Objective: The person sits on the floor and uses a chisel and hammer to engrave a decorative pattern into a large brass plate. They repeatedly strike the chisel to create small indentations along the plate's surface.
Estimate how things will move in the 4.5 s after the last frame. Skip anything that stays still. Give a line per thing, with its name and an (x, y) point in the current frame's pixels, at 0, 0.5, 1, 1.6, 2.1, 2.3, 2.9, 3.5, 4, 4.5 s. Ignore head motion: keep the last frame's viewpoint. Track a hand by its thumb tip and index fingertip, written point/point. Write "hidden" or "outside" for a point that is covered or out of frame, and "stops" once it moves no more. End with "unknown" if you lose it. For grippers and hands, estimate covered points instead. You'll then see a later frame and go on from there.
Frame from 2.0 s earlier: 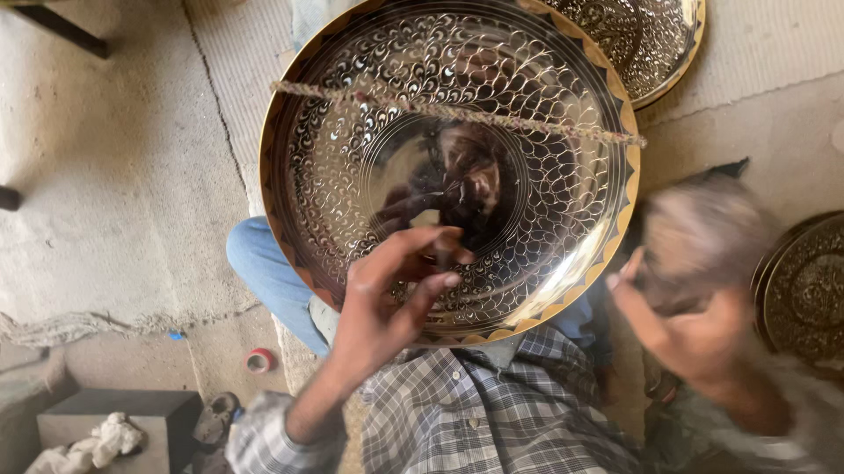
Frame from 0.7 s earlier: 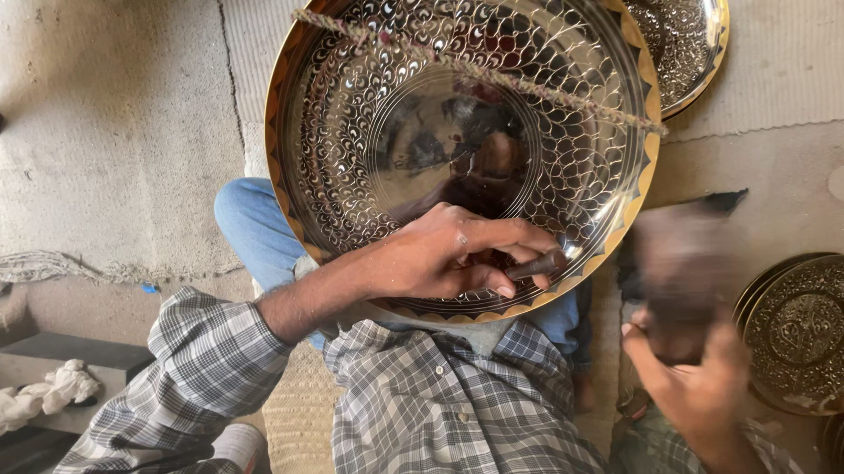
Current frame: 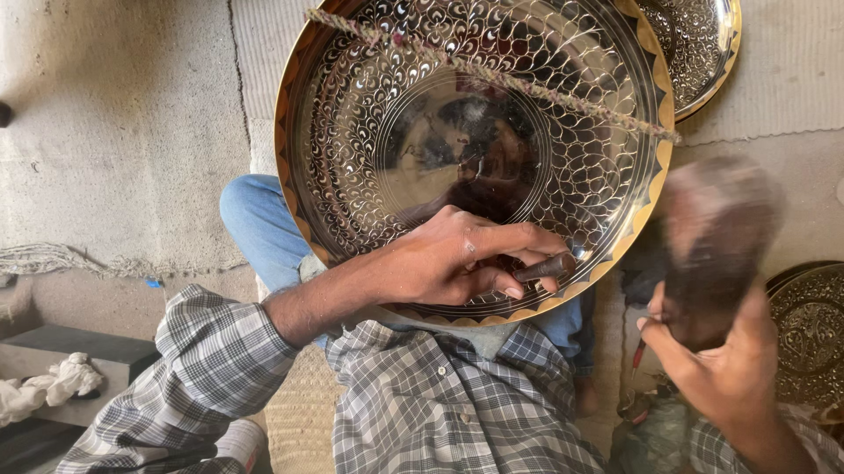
small metal chisel: (542, 269) (537, 272) (541, 272) (533, 254) (536, 260) (532, 246) (535, 247) (535, 245) (535, 248) (514, 217)
dark wooden mallet block: (715, 253) (625, 269) (691, 254) (729, 251) (690, 238) (716, 227) (621, 244) (634, 237) (657, 230) (685, 247)
left hand: (522, 288)/(561, 248) (528, 290)/(571, 252) (525, 294)/(568, 253) (522, 282)/(548, 224) (522, 287)/(554, 231) (522, 281)/(545, 221) (523, 277)/(541, 223) (525, 275)/(545, 219) (525, 277)/(546, 221) (513, 233)/(540, 191)
right hand: (647, 316)/(693, 259) (649, 317)/(692, 252) (650, 321)/(678, 260) (667, 303)/(742, 245) (649, 304)/(668, 247) (664, 293)/(720, 242) (663, 292)/(683, 209) (663, 295)/(675, 216) (651, 294)/(679, 215) (647, 305)/(709, 236)

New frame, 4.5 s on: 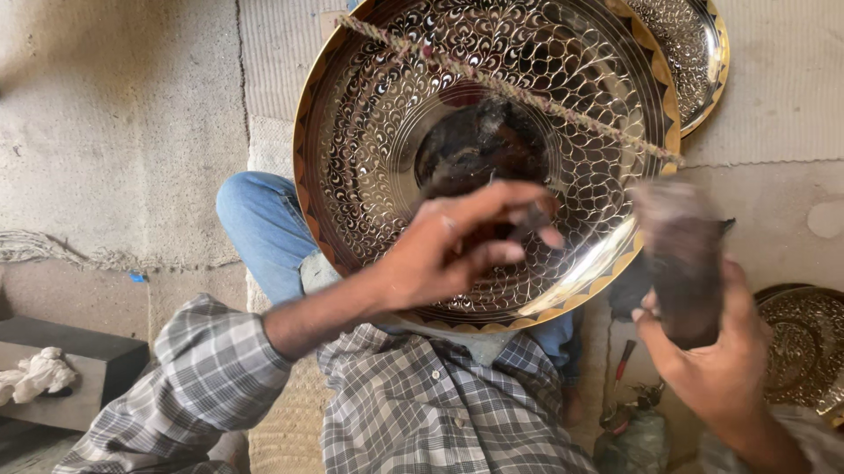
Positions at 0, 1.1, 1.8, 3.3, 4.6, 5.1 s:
small metal chisel: (526, 225) (552, 326) (560, 310) (549, 310) (551, 253) (564, 320)
dark wooden mallet block: (682, 263) (757, 444) (760, 388) (641, 316) (664, 315) (759, 376)
left hand: (523, 241)/(552, 201) (525, 340)/(593, 313) (533, 334)/(590, 297) (531, 323)/(583, 308) (541, 298)/(576, 229) (532, 325)/(594, 306)
right hand: (644, 317)/(705, 253) (661, 407)/(654, 401) (689, 368)/(842, 361) (667, 356)/(717, 312) (566, 327)/(610, 298) (674, 365)/(769, 345)

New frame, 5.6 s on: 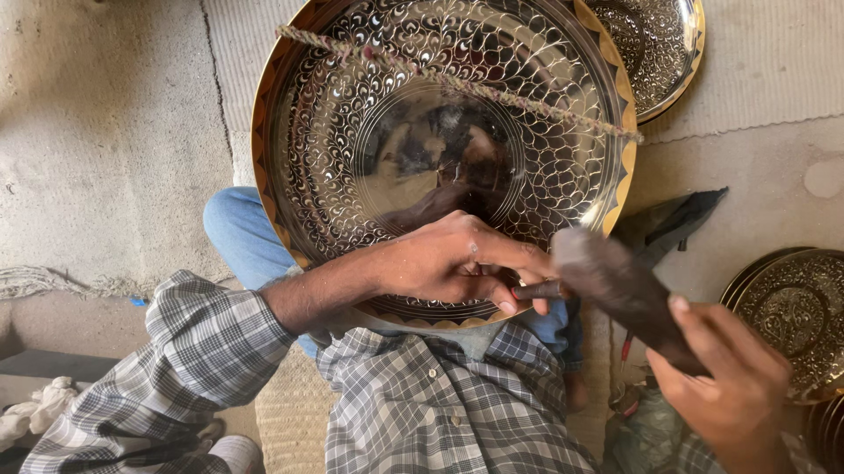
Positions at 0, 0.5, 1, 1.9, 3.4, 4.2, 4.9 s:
small metal chisel: (538, 291) (546, 276) (538, 278) (547, 278) (537, 267) (532, 257) (526, 263)
dark wooden mallet block: (628, 298) (717, 270) (629, 283) (684, 271) (753, 309) (667, 215) (591, 248)
left hand: (519, 306)/(571, 277) (523, 306)/(560, 265) (524, 300)/(540, 274) (521, 301)/(566, 257) (517, 291)/(549, 250) (506, 276)/(533, 234) (507, 280)/(542, 240)
right hand: (654, 346)/(677, 310) (665, 327)/(704, 278) (681, 324)/(685, 271) (663, 322)/(716, 246) (654, 311)/(701, 290) (641, 312)/(681, 230) (646, 301)/(674, 221)

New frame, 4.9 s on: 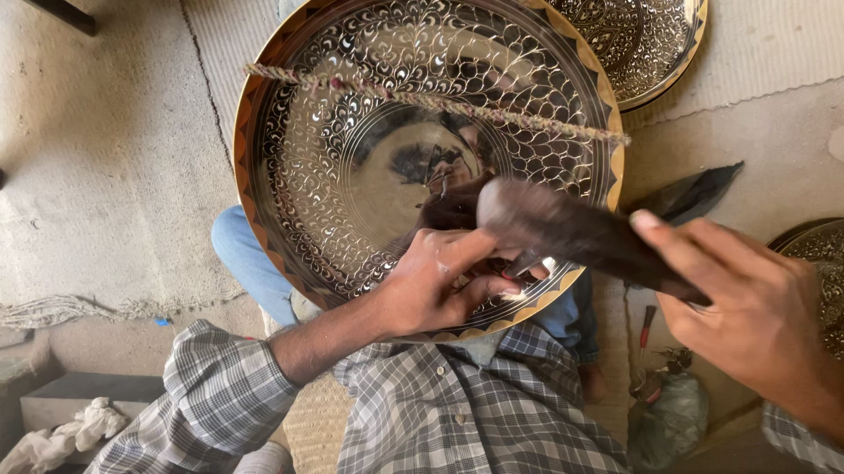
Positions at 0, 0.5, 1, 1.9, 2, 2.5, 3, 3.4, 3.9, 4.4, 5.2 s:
small metal chisel: (520, 265) (512, 249) (512, 252) (507, 252) (510, 244) (510, 250) (514, 244) (484, 230) (509, 244) (500, 240) (499, 239)
dark wooden mallet block: (591, 238) (632, 213) (581, 216) (584, 218) (638, 165) (587, 219) (640, 175) (666, 176) (813, 215) (592, 202) (585, 202)
left hand: (503, 282)/(533, 241) (509, 274)/(521, 239) (508, 282)/(518, 229) (499, 276)/(511, 233) (500, 274)/(510, 228) (499, 272)/(513, 227) (502, 274)/(512, 228) (491, 258)/(483, 213) (498, 269)/(510, 233) (501, 263)/(500, 218) (500, 258)/(505, 216)
right hand: (655, 287)/(674, 206) (652, 289)/(672, 211) (644, 268)/(643, 200) (654, 261)/(652, 166) (651, 260)/(648, 168) (654, 261)/(654, 167) (660, 258)/(635, 183) (655, 246)/(723, 146) (694, 235)/(703, 225) (651, 259)/(645, 167) (653, 252)/(649, 153)

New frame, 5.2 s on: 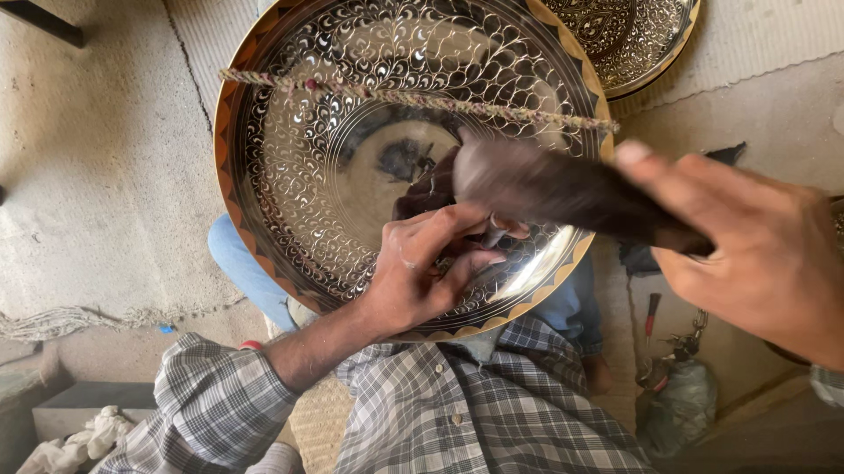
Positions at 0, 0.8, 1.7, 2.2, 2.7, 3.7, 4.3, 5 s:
small metal chisel: (491, 236) (490, 240) (480, 231) (477, 227) (482, 234) (467, 217) (533, 273) (529, 279)
dark wooden mallet block: (578, 195) (582, 206) (777, 166) (581, 168) (561, 198) (741, 278) (778, 279) (640, 257)
left hand: (493, 255)/(496, 212) (494, 260)/(502, 219) (483, 259)/(473, 216) (479, 251)/(471, 213) (485, 247)/(474, 226) (472, 253)/(469, 189) (526, 314)/(556, 236) (524, 312)/(547, 254)
right hand: (649, 244)/(641, 142) (652, 239)/(645, 144) (665, 225)/(674, 208) (641, 227)/(623, 130) (652, 227)/(612, 139) (601, 279)/(716, 230) (645, 315)/(708, 263) (700, 305)/(701, 251)

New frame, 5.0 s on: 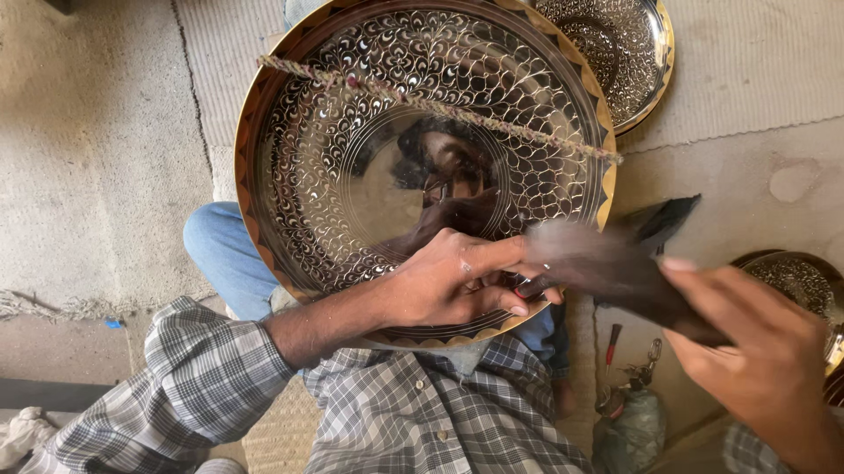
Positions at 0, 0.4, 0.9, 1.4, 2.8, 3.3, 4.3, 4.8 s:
small metal chisel: (534, 286) (534, 286) (543, 282) (537, 285) (517, 255) (521, 250) (523, 261) (524, 257)
dark wooden mallet block: (625, 279) (617, 274) (696, 245) (631, 275) (630, 244) (763, 169) (570, 241) (614, 199)
left hand: (527, 316)/(553, 264) (524, 314)/(548, 266) (522, 316)/(560, 260) (518, 310)/(545, 275) (517, 284)/(528, 234) (518, 281)/(530, 234) (516, 283)/(539, 246) (521, 284)/(535, 242)
right hand: (673, 326)/(680, 276) (680, 319)/(668, 260) (674, 306)/(696, 244) (684, 313)/(716, 228) (579, 297)/(605, 277) (686, 271)/(789, 184) (640, 280)/(624, 194) (643, 277)/(640, 189)

